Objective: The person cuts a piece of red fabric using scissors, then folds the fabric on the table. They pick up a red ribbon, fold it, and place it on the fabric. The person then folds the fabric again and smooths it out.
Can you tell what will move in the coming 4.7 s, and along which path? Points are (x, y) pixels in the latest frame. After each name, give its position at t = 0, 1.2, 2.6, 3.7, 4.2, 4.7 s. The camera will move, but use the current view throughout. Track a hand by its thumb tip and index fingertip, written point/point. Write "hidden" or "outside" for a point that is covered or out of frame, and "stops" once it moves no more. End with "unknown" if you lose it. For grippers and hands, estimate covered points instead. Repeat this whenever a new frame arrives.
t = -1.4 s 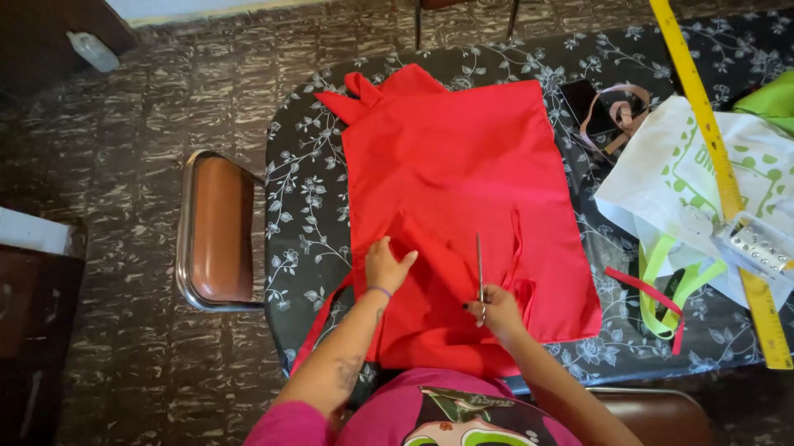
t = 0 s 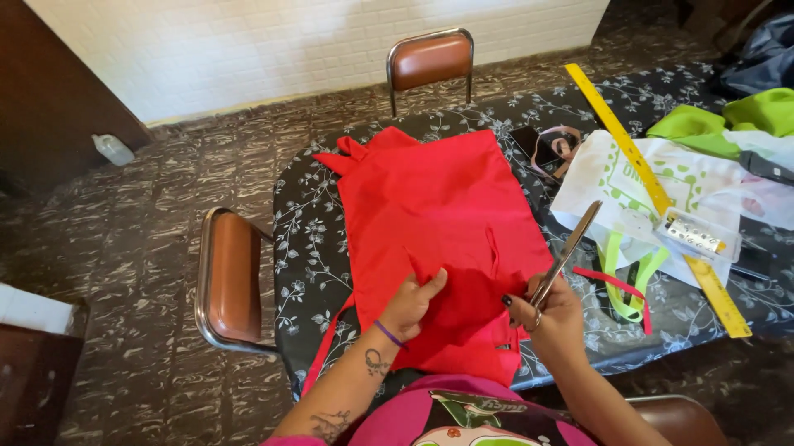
metal scissors: (558, 266) (630, 321) (572, 405) (559, 366) (551, 355) (558, 364)
long red fabric panel: (462, 310) (503, 291) (532, 289) (514, 282) (508, 281) (509, 288)
left hand: (444, 270)/(454, 269) (483, 229)/(501, 240) (579, 209)/(592, 212) (553, 208)/(571, 220) (549, 209)/(567, 214) (558, 222)/(571, 227)
right hand: (509, 301)/(526, 297) (538, 342)/(565, 346) outside/(540, 402) (535, 426)/(539, 391) (519, 411)/(543, 390) (550, 436)/(537, 392)

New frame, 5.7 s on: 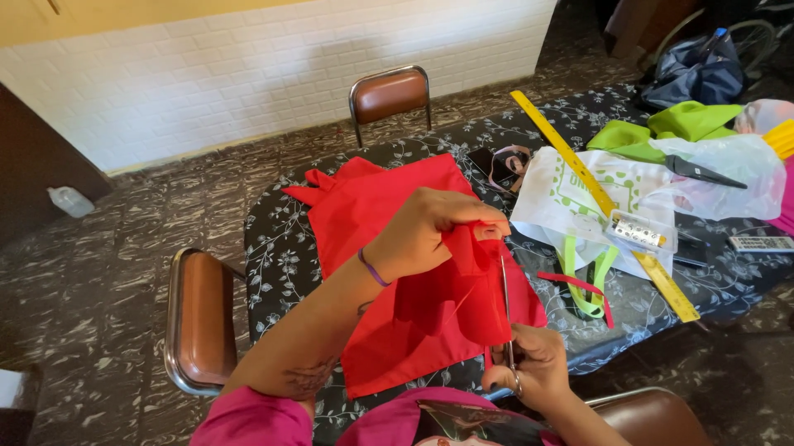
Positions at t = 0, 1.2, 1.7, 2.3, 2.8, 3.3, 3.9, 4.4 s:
metal scissors: (509, 325) (505, 305) (506, 306) (531, 272) (521, 299) (514, 321) (520, 327) (522, 314)
long red fabric panel: (459, 291) (465, 281) (465, 279) (455, 297) (441, 293) (445, 271) (460, 283) (458, 282)
left hand: (497, 230)/(504, 230) (492, 234)/(487, 218) (493, 230)/(492, 223) (500, 269)/(460, 260) (457, 228)/(461, 227) (487, 217)/(472, 240) (492, 217)/(457, 236) (489, 216)/(458, 237)
right hand: (483, 384)/(500, 367) (481, 369)/(498, 362) (474, 359)/(501, 359) (491, 315)/(509, 313) (488, 348)/(499, 341) (499, 378)/(499, 343) (503, 376)/(501, 328) (496, 362)/(509, 339)

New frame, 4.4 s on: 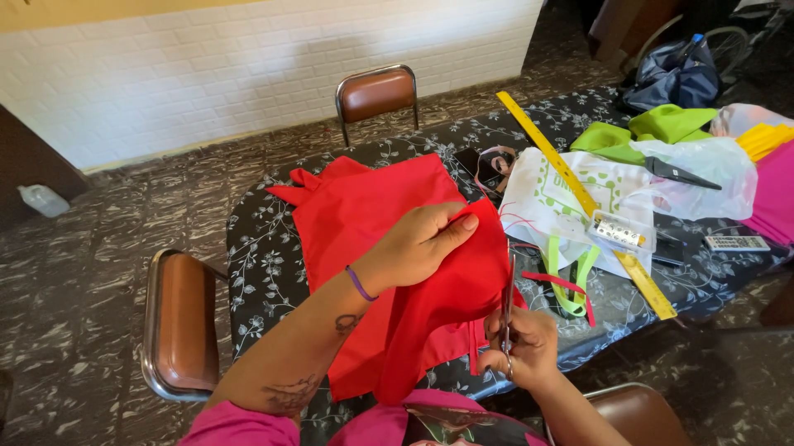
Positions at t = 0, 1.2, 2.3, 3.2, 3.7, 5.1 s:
metal scissors: (507, 316) (510, 305) (508, 261) (544, 271) stops
long red fabric panel: (444, 285) (433, 295) (424, 292) (431, 202) (435, 184) (426, 314)
thin red ribbon: (473, 339) (473, 339) (473, 339) (465, 283) (548, 208) (548, 226)
left hand: (475, 218)/(443, 240) (480, 237)/(453, 256) (454, 233)/(454, 247) (392, 147)/(398, 162) (403, 134)/(408, 153) (326, 380)/(316, 383)
right hand: (481, 365)/(494, 341) (485, 359)/(496, 325) (476, 300)/(495, 299) (463, 323)/(444, 303) (540, 219)/(548, 196) (517, 326)/(524, 310)

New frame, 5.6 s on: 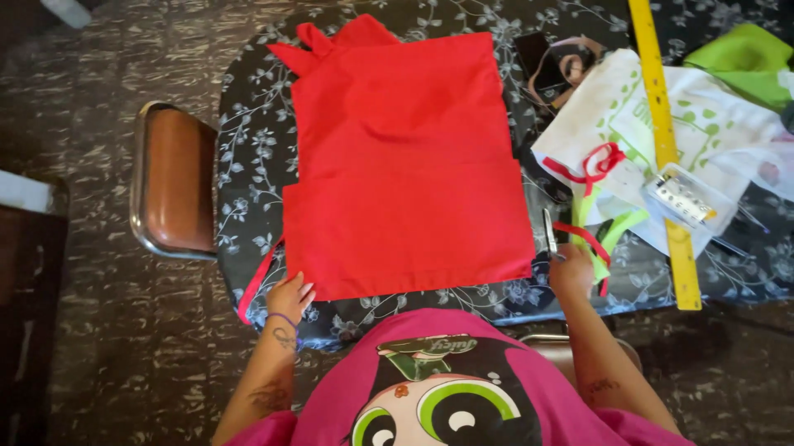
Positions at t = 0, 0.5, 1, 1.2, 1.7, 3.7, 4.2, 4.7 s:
long red fabric panel: (407, 229) (406, 226) (412, 233) (410, 232) (412, 234) (402, 108) (412, 102) (439, 129)
large red fabric: (399, 136) (399, 136) (399, 136) (399, 136) (399, 136) (396, 87) (415, 64) (415, 64)
left hand: (288, 272)/(305, 267) (300, 274)/(293, 273) (310, 281)/(293, 279) (312, 286)/(288, 277) (313, 286)/(299, 282) (264, 91)/(269, 107) (248, 118)/(243, 112) (226, 135)/(216, 94)
right hand: (554, 257)/(559, 253) (528, 252)/(531, 253) (527, 265)/(542, 262) (525, 263)/(534, 256) (515, 259)/(531, 253) (536, 85)/(537, 77) (571, 101)/(570, 85) (667, 73)/(662, 76)

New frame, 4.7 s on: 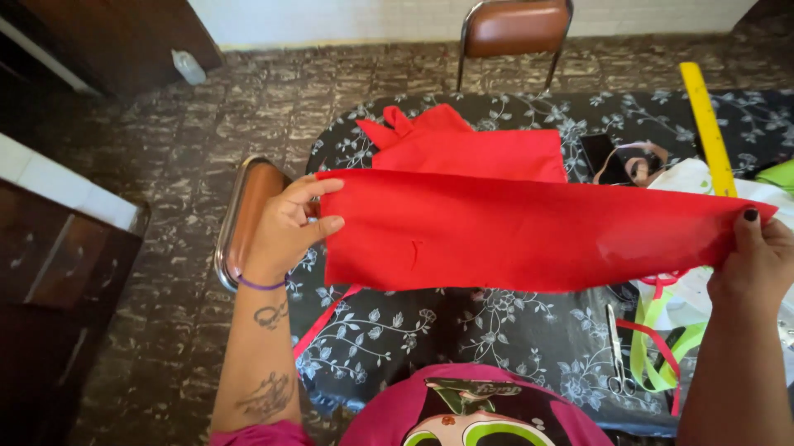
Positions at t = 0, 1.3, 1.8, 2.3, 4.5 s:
long red fabric panel: (521, 233) (558, 303) (565, 317) (583, 329) (607, 312)
right hand: (746, 209)/(740, 211) outside outside outside outside

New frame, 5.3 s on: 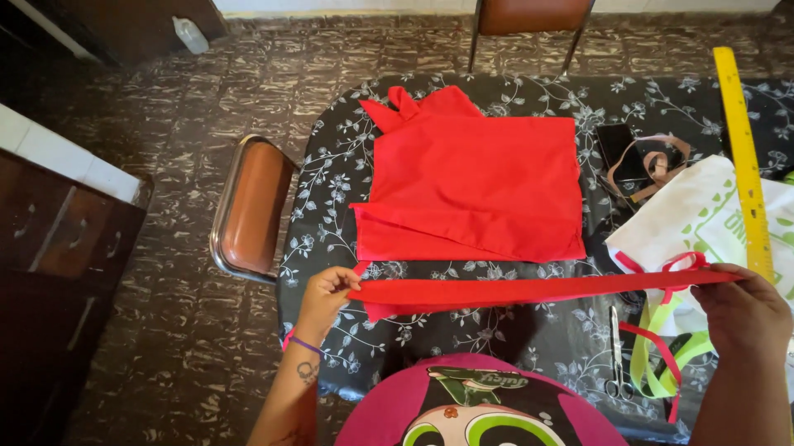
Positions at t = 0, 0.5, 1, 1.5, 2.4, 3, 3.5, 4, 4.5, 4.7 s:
long red fabric panel: (533, 291) (562, 283) (490, 321) (495, 304) (511, 275) (482, 308) (464, 296) (475, 292) (460, 319) (470, 332)
left hand: (352, 293)/(360, 281) (410, 328)/(422, 326) (482, 286)/(482, 257) (490, 307)/(486, 287) (457, 236)/(476, 215) (406, 264)/(416, 261) (398, 250)/(404, 242) (517, 259)/(540, 248) (537, 328)/(555, 299) (532, 340)/(555, 303)
right hand: (708, 279)/(717, 270) (706, 246)/(693, 236) (480, 333)/(480, 265) (468, 320)/(473, 299) (554, 284)/(579, 318) (583, 302)/(582, 296) (542, 268)/(550, 260) (539, 279)/(543, 281) (556, 322)/(552, 321) (553, 339)/(547, 331)

